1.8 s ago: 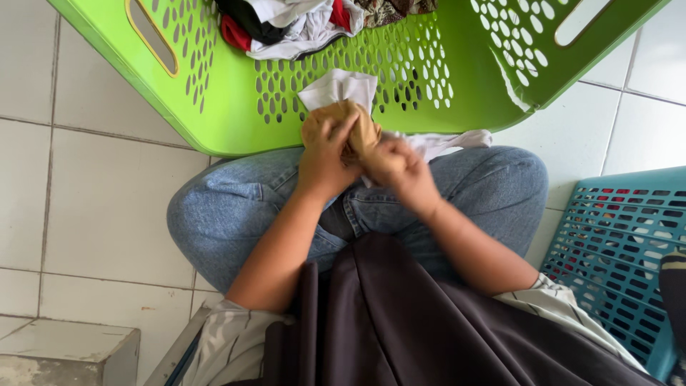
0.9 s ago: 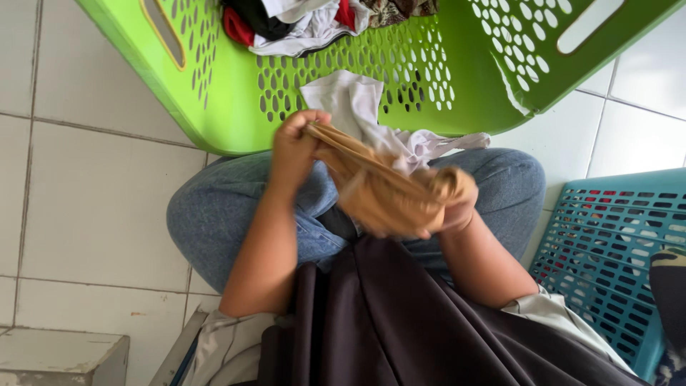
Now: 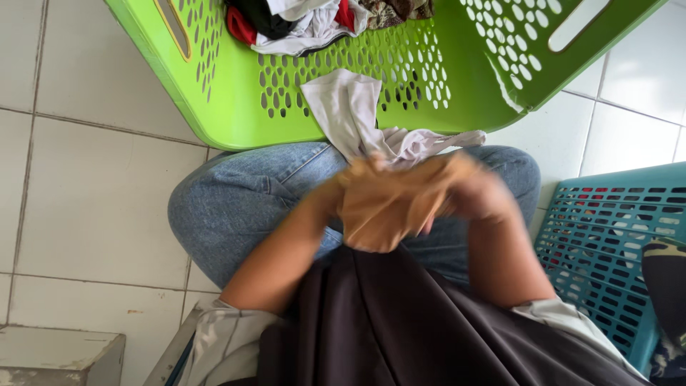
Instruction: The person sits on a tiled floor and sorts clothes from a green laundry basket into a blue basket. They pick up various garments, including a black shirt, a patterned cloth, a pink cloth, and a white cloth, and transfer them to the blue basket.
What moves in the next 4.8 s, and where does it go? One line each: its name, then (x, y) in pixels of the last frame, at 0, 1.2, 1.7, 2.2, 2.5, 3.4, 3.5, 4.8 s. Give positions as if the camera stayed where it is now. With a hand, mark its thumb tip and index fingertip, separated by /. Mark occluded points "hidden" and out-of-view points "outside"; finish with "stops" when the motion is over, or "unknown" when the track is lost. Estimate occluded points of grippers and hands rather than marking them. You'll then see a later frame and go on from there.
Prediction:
tan undergarment: (394, 199) outside hidden hidden hidden hidden hidden hidden
white tank top: (364, 127) (364, 124) (367, 129) (397, 96) (378, 110) (382, 102) (382, 102) (375, 124)
left hand: (376, 181)/(404, 170) (379, 167)/(382, 137) (350, 116)/(358, 113) (369, 146)/(369, 129) (349, 113)/(366, 111) (387, 150)/(387, 138) (380, 144)/(382, 133) (318, 100)/(332, 98)
right hand: (442, 169)/(418, 174) outside (601, 155)/(649, 134) (456, 98)/(438, 85) (410, 124)/(413, 113) (401, 126)/(393, 134) (399, 127)/(392, 135) (437, 123)/(433, 113)

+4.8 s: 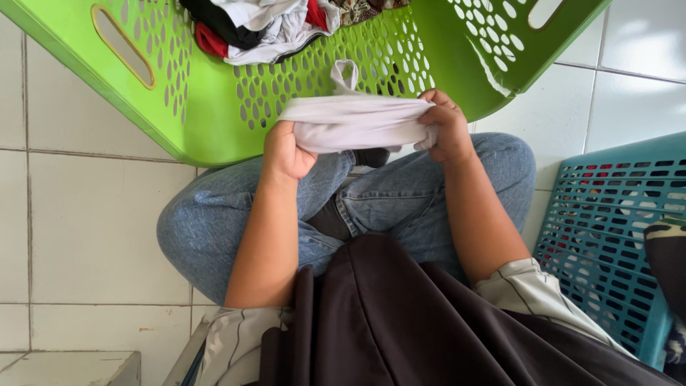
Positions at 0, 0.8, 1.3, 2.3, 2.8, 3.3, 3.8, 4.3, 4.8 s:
white tank top: (359, 121) (434, 201) (407, 175) (571, 116) hidden hidden hidden hidden hidden
white shirt with red sleeves: (268, 26) (268, 26) (268, 26) (268, 26) (268, 26) (332, 85) (343, 107) (346, 110) (349, 130)
left hand: (299, 104)/(313, 99) (460, 286)/(474, 280) (383, 142)/(398, 143) (319, 108)/(322, 100) (292, 59)/(285, 30) (403, 183)/(401, 157) (351, 148)/(339, 132) (344, 128)/(352, 122) (330, 134)/(335, 117)
right hand: (424, 113)/(419, 102) (392, 153)/(383, 131) (380, 164)/(365, 146) outside outside (410, 135)/(414, 104) (360, 168)/(375, 121) (363, 150)/(366, 133) (386, 147)/(393, 118)

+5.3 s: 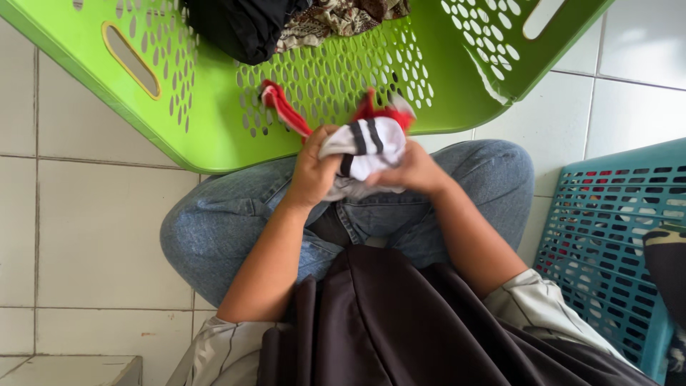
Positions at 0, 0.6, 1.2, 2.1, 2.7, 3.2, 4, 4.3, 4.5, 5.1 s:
white shirt with red sleeves: (359, 148) (425, 162) (367, 171) (357, 188) (354, 207) (379, 202) (375, 199) (391, 186) (411, 152) (309, 153)
left hand: (353, 156)/(353, 137) (417, 218)/(409, 187) (358, 155)/(348, 130) (346, 135)/(338, 120) (347, 137)/(357, 129) (362, 162)/(361, 146) (369, 182)/(386, 159) (362, 188)/(360, 167) (339, 160)/(334, 145) (286, 138)/(323, 124)
right hand: (382, 171)/(383, 139) (479, 114)/(478, 102) (420, 171)/(416, 145) (400, 182)/(387, 159) (385, 203)/(363, 179) (398, 200)/(381, 175) (393, 177)/(396, 164) (538, 123)/(519, 115) outside/(673, 101) (357, 212)/(350, 194)

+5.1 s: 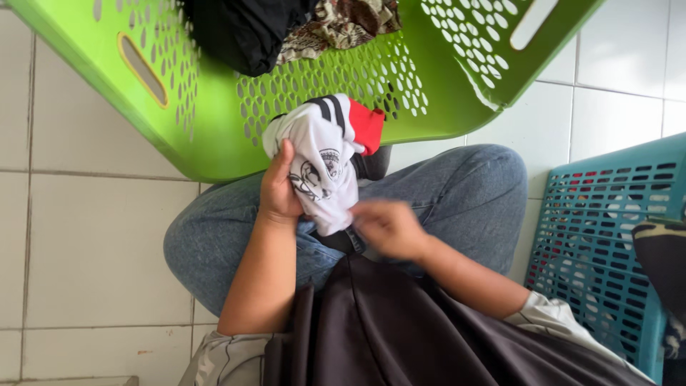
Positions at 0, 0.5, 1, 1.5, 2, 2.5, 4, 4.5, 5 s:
white shirt with red sleeves: (322, 155) (355, 153) (372, 178) (359, 175) (365, 176) (370, 169) (451, 145) hidden hidden
black drawstring shorts: (244, 32) (244, 32) (244, 32) (244, 32) (244, 32) (244, 32) (244, 32) (259, 2) (324, 64)
left hand: (290, 145)/(324, 132) (361, 196)/(356, 153) (371, 199)/(378, 169) (359, 175)/(369, 150) (387, 181)/(389, 159) (381, 186)/(392, 166) (346, 148)/(352, 148) (289, 44)/(277, 42) (380, 117)/(385, 96)
right hand: (357, 218)/(350, 201) (427, 138)/(424, 131) (446, 107)/(450, 104) (416, 143)/(425, 137) (410, 152)/(420, 150) (418, 146)/(413, 139) (550, 156)/(557, 134) outside (485, 135)/(473, 122)

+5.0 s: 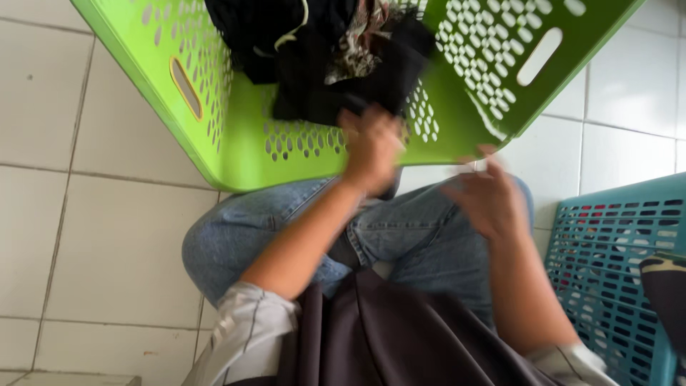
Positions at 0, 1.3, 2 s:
black drawstring shorts: (343, 91) (452, 163) (424, 194)
left hand: (393, 142)/(398, 122) (365, 163)/(339, 137) (392, 206)/(399, 175)
right hand: (492, 164)/(482, 151) (540, 144)/(541, 133) (447, 175)/(431, 167)

